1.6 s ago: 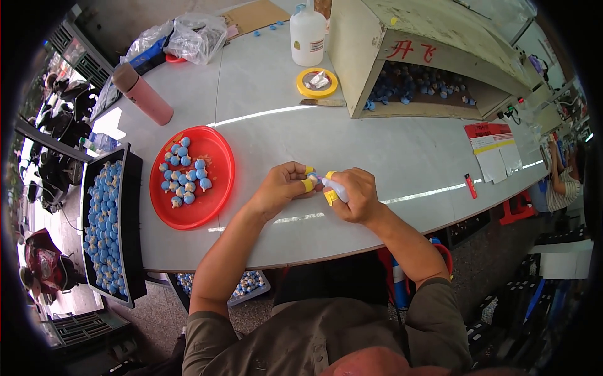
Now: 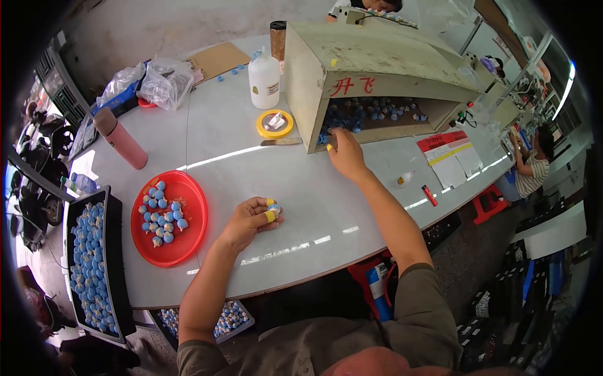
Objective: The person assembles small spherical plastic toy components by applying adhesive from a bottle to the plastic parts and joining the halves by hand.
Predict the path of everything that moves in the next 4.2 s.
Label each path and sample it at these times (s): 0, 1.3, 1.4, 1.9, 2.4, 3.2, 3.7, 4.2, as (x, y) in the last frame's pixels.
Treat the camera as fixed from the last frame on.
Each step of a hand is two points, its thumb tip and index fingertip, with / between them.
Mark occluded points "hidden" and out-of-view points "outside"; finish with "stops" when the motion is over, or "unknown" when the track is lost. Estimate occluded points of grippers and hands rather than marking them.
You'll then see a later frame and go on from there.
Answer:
blue plastic toy half-shell: hidden (314, 176) (289, 192) (281, 196) (279, 200) (278, 201) (280, 203) hidden
left hand: (275, 212)/(275, 204) (275, 199)/(273, 194) (272, 199)/(270, 196) stops
right hand: (332, 145)/(332, 135) (314, 178)/(312, 168) (290, 195)/(288, 184) (284, 202)/(282, 189) (285, 204)/(279, 193) (286, 205)/(279, 192) (283, 203)/(281, 193) (277, 200)/(284, 199)

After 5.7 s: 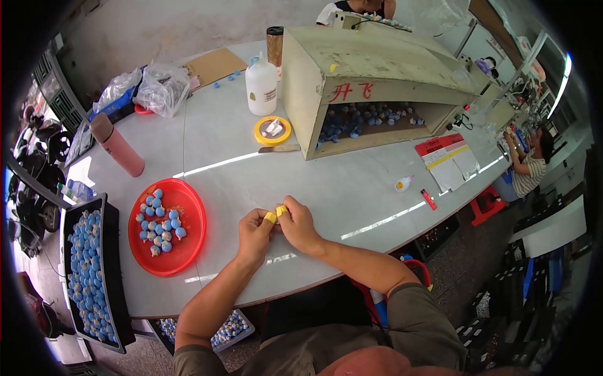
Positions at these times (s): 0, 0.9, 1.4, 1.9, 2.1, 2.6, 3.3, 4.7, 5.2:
blue and white round toy body: hidden hidden (257, 200) (274, 206) (275, 210) (275, 214) (267, 211) (137, 241) (137, 241)
blue plastic toy half-shell: hidden hidden (259, 199) (274, 205) (274, 209) (276, 213) (267, 211) (137, 241) (137, 241)
left hand: (274, 212)/(276, 216) (267, 209)/(269, 213) (258, 200)/(255, 197) (271, 206)/(273, 201) (271, 208)/(273, 206) (272, 212)/(274, 212) (264, 203)/(268, 204) (227, 200)/(233, 191) (268, 205)/(273, 202)
right hand: (281, 206)/(287, 213) (275, 203)/(280, 207) (269, 201)/(270, 198) (282, 203)/(277, 200) (283, 207)/(279, 206) (281, 210)/(279, 211) (277, 207)/(275, 211) (334, 104)/(340, 91) (299, 197)/(301, 175)

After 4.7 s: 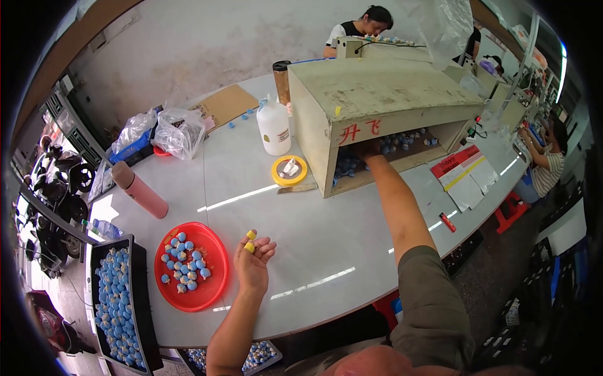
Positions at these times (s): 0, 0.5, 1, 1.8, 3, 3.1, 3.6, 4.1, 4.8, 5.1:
small white glue bottle: (418, 210) (418, 210) (418, 210) (337, 221) (319, 254) (318, 254) (319, 258) stops
blue and white round toy body: hidden (319, 228) (291, 247) (291, 253) (300, 255) (300, 256) (299, 251) stops
left hand: (249, 241)/(255, 232) (288, 244)/(294, 240) (287, 243)/(291, 241) (291, 254)/(291, 247) (301, 256)/(302, 249) (300, 256)/(302, 249) (297, 252)/(300, 248) stops
right hand: (347, 135)/(351, 121) (318, 234)/(318, 213) (369, 240)/(379, 226) (336, 231)/(336, 218) (317, 255)/(315, 246) stops

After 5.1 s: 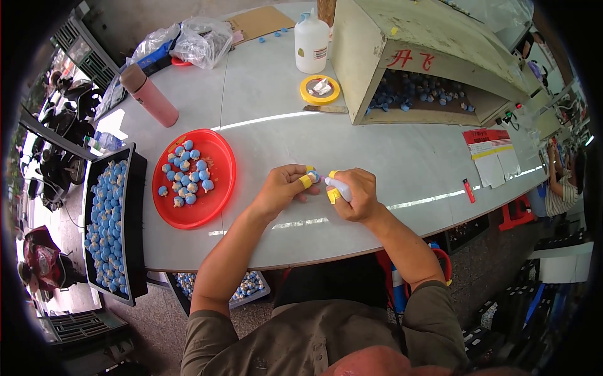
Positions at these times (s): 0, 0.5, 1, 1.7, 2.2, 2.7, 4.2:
small white glue bottle: (339, 188) (347, 181) (406, 165) (456, 173) stops
blue and white round toy body: (315, 177) (313, 177) (312, 169) (305, 174) (302, 173) (300, 167) (312, 165)
blue plastic toy half-shell: hidden hidden hidden hidden hidden (356, 126) (316, 164)
left hand: (313, 176)/(314, 172) (312, 177)/(315, 174) (309, 170)/(314, 165) (305, 174)/(305, 167) (303, 174)/(302, 168) (299, 166)/(299, 160) (306, 163)/(310, 158)
right hand: (333, 188)/(337, 177) (339, 183)/(343, 172) (400, 166)/(406, 157) (407, 143)/(415, 132) (385, 112)/(385, 103) (353, 130)/(357, 121) (324, 168)/(321, 156)

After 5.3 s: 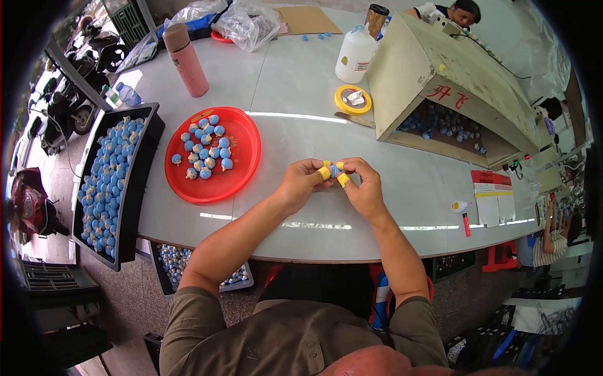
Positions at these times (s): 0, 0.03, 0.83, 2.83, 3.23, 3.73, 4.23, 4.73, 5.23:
blue and white round toy body: (333, 171) (333, 171) (326, 173) (332, 162) (335, 166) (332, 172) (332, 173) (331, 169) (252, 125)
blue plastic toy half-shell: (335, 171) (336, 171) hidden (332, 161) (335, 165) (333, 172) (332, 173) (331, 169) (252, 125)
left hand: (329, 167)/(332, 166) (329, 167)/(332, 166) (322, 164)/(323, 169) (328, 160)/(325, 158) (327, 163)/(328, 161) (329, 174)/(327, 170) (326, 176)/(326, 171) (322, 163)/(330, 163) (243, 124)/(257, 118)
right hand: (342, 174)/(342, 167) (342, 174)/(342, 167) (326, 168)/(330, 173) (344, 162)/(343, 164) (343, 167)/(339, 164) (339, 174)/(336, 171) (337, 175)/(336, 172) (339, 169)/(336, 171) (349, 163)/(345, 161)

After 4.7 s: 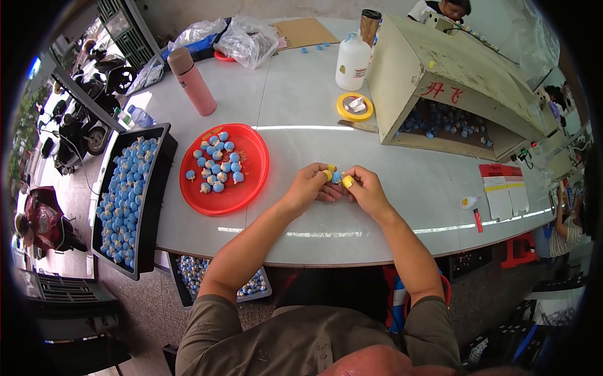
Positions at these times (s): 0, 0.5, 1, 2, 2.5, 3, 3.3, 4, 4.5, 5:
small white glue bottle: (469, 202) (469, 202) (469, 202) (469, 202) (469, 202) (469, 202) (465, 199) (370, 194) (366, 197) (361, 201)
blue and white round toy body: (336, 177) (259, 140) (232, 136) stops
blue plastic toy half-shell: (336, 177) (259, 140) (232, 136) stops
blue and white round toy body: hidden hidden hidden hidden (361, 185) (331, 187) (340, 186) stops
left hand: (328, 172)/(336, 172) (251, 140)/(263, 134) (247, 142)/(263, 131) (337, 159)/(342, 162) (354, 186)/(354, 186) (331, 187)/(333, 179) (339, 188)/(342, 181) (338, 185)/(343, 182) (342, 190)/(345, 187) (340, 186)/(343, 185)
right hand: (345, 177)/(342, 179) (354, 169)/(351, 168) (408, 134)/(408, 129) (431, 129)/(439, 125) (360, 192)/(359, 174) (456, 208)/(475, 208) (460, 198)/(472, 198) (362, 195)/(365, 183) (360, 197)/(363, 187) (357, 201)/(361, 191)

